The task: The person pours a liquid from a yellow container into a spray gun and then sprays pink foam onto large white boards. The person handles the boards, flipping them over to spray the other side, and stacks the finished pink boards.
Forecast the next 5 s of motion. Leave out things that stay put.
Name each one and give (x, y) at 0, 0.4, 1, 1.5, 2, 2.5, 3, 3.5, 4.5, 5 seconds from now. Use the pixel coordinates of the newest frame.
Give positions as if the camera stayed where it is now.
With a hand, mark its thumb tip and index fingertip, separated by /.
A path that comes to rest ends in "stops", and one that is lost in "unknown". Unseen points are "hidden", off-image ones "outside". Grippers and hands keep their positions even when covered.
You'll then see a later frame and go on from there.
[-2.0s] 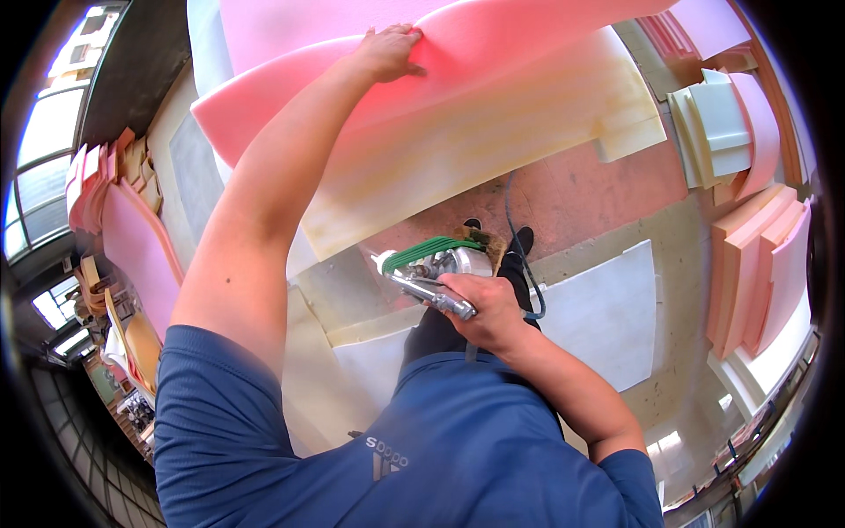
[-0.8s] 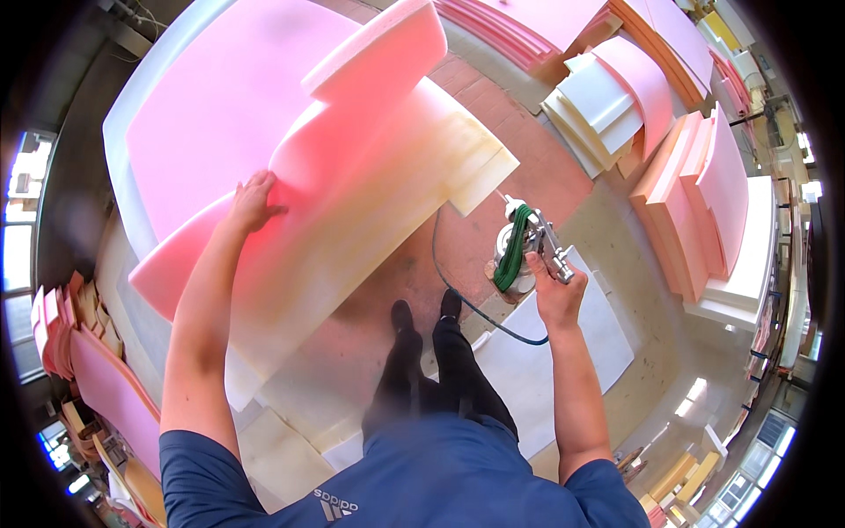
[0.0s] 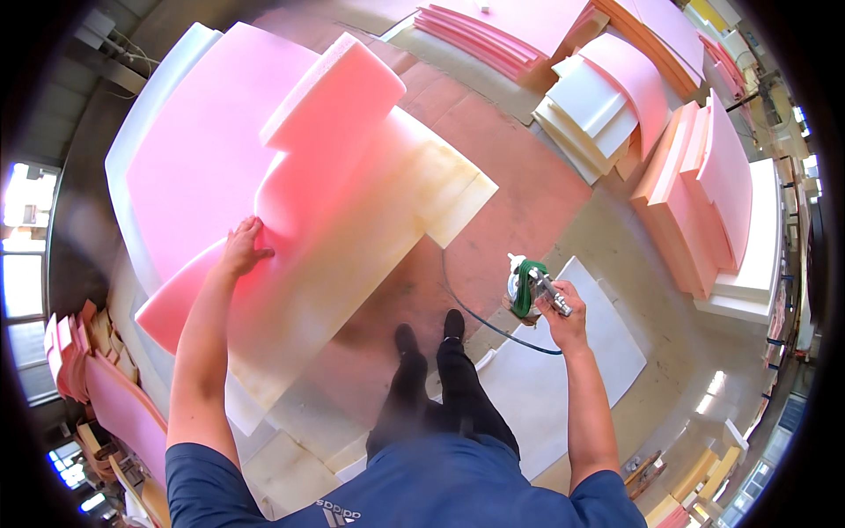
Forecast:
green and silver spray gun: (531, 288) (497, 278) (469, 264) (470, 245) stops
large notched pink foam sheet: (251, 172) (261, 165) (199, 157) (192, 151) (255, 147) (229, 154) (210, 168) (251, 154) (320, 158) (323, 157)
left hand: (271, 255)/(258, 219) (258, 263)/(252, 226) (219, 281)/(223, 261) (218, 262)/(212, 255) (262, 275)/(264, 242) (274, 262)/(262, 227) (274, 289)/(278, 251) (278, 322)/(286, 292) (267, 358)/(266, 327) (275, 358)/(275, 329)
right hand: (537, 301)/(543, 290) (504, 299)/(503, 280) (479, 272)/(468, 269) (490, 251)/(481, 246) (498, 330)/(497, 329) (395, 228)/(402, 217) (427, 150)/(470, 150) (466, 169)/(466, 188) (451, 218)/(455, 233) (453, 224)/(457, 240)

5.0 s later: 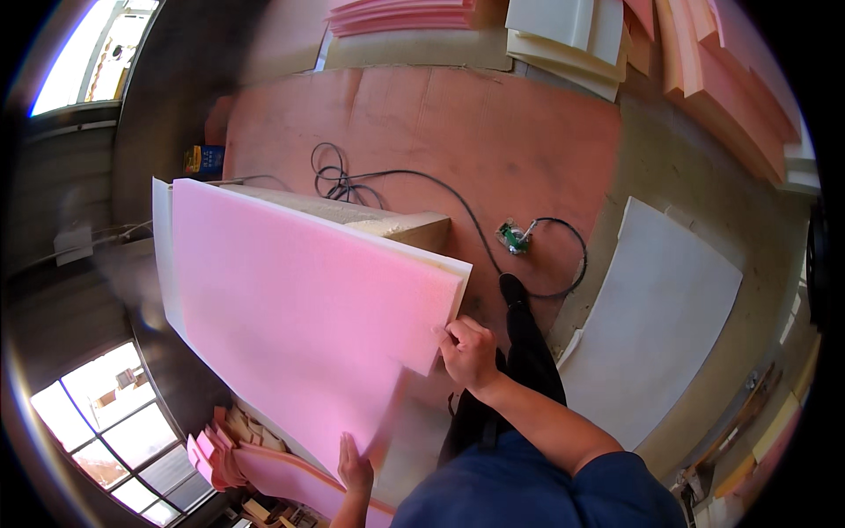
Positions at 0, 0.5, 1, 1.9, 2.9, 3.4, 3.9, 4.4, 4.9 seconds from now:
right hand: (438, 329)/(450, 340) (443, 323)/(454, 334) (447, 322)/(458, 333) (449, 319)/(456, 331) (442, 322)/(454, 330) (435, 315)/(476, 279) (443, 311)/(455, 308) (447, 307)/(452, 306) (450, 302)/(469, 290)

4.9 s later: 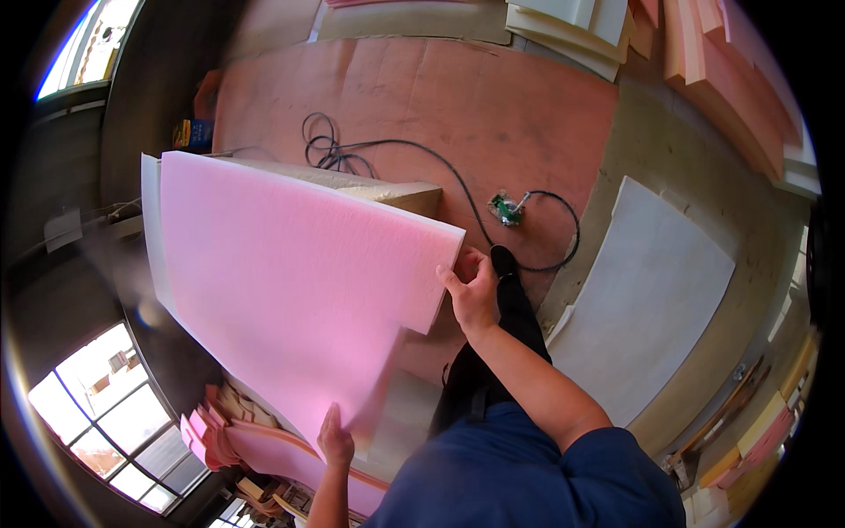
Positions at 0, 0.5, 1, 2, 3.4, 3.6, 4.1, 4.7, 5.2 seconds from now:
large notched pink foam sheet: (293, 267) (301, 303) (304, 349) (308, 349) (294, 305) (294, 309) (289, 348) (288, 370) (293, 364)
left hand: (339, 427)/(335, 406) (345, 419)/(336, 400) (348, 417)/(338, 400) (352, 414)/(343, 396) (346, 413)/(337, 395) (348, 413)/(339, 395) (350, 426)/(331, 408) (341, 449)/(312, 467) (324, 467)/(317, 457)
right hand: (441, 268)/(461, 256) (468, 289)/(467, 263) (453, 293)/(437, 297) (446, 300)/(438, 302) (453, 324)/(459, 323) (455, 299)/(463, 301) (433, 299)/(412, 292) (432, 303)/(408, 297) (420, 301)/(396, 292)

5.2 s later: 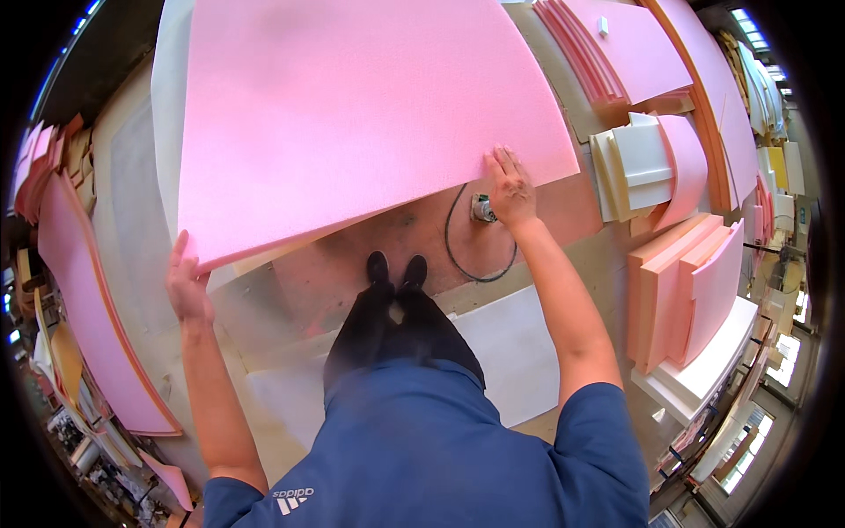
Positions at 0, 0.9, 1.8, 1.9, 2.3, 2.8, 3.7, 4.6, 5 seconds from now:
large notched pink foam sheet: (363, 92) (347, 117) (326, 138) (329, 137) (323, 137) (321, 137) (339, 95) (446, 82) (462, 75)
left hand: (191, 249)/(185, 231) (223, 246)/(218, 229) (242, 251)/(232, 238) (244, 251)/(235, 244) (243, 249)/(238, 255) (245, 248)/(241, 258) (246, 250)/(241, 260) (502, 190)/(499, 179) (503, 179)/(496, 173)
right hand: (500, 176)/(490, 154) (457, 163)/(488, 143) (370, 189)/(405, 155) (359, 195)/(393, 159) (322, 214)/(351, 174) (295, 228)/(316, 188) (277, 238)/(290, 199) (497, 198)/(488, 194) (491, 180)/(489, 175)

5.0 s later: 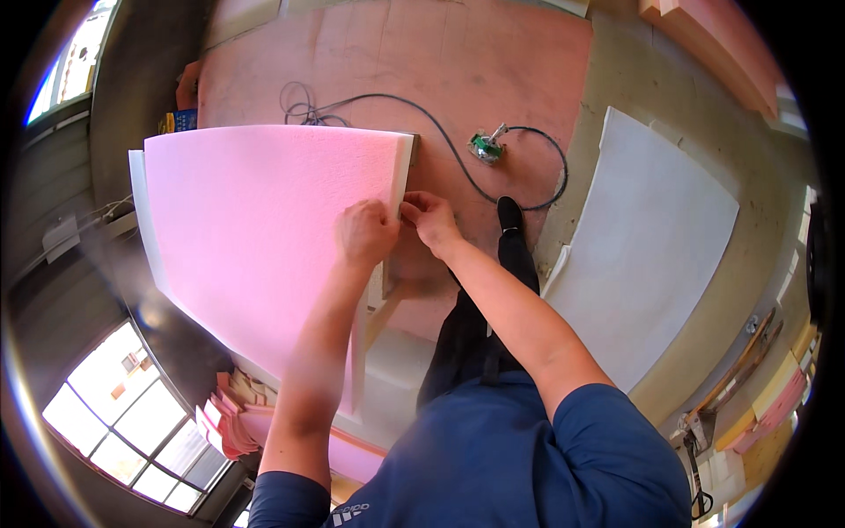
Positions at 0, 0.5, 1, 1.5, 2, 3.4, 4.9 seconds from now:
left hand: (389, 214)/(378, 221) (386, 219)/(376, 226) (381, 237)/(369, 243) (383, 242)/(375, 246) (394, 200)/(370, 166) (371, 205)/(324, 198) (323, 321)/(310, 331)
right hand: (401, 203)/(398, 199) (400, 205)/(396, 199) (404, 211)/(397, 205) (398, 217)/(392, 209) (423, 162)/(402, 154) (453, 139)/(422, 146) (319, 319)/(301, 311)

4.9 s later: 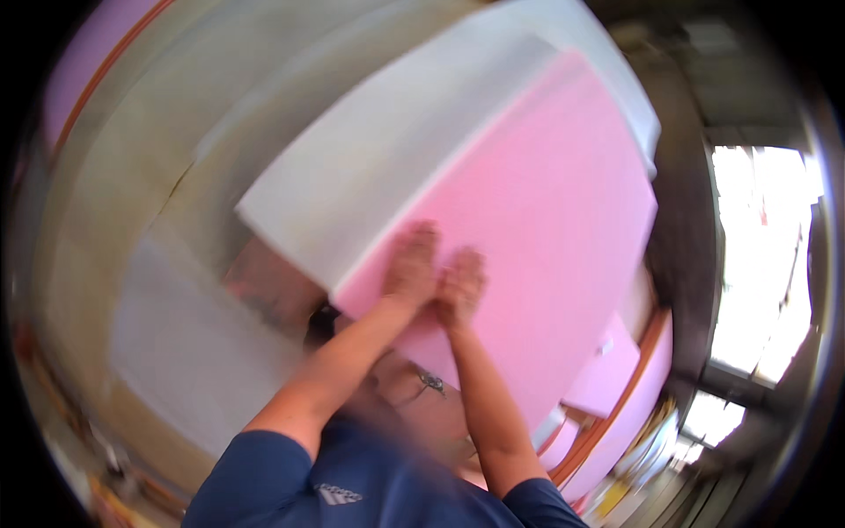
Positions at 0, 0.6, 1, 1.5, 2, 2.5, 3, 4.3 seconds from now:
large notched pink foam sheet: (535, 238) (535, 238) (535, 238) (535, 238) (535, 238) (535, 238) (528, 255) (523, 243)
left hand: (437, 265)/(431, 228) (452, 304)/(452, 265) (503, 336)/(499, 302) (494, 329)/(478, 304) (506, 368)/(492, 351) (508, 411)/(498, 404) (520, 395)/(525, 375) (543, 357)/(527, 358)
right hand: (445, 269)/(463, 248) (424, 462)/(431, 456) (415, 522)/(410, 518) (483, 502)/(478, 498) (557, 456)/(552, 453) (611, 374)/(604, 370) (595, 272)/(585, 268) (602, 269)/(612, 258)

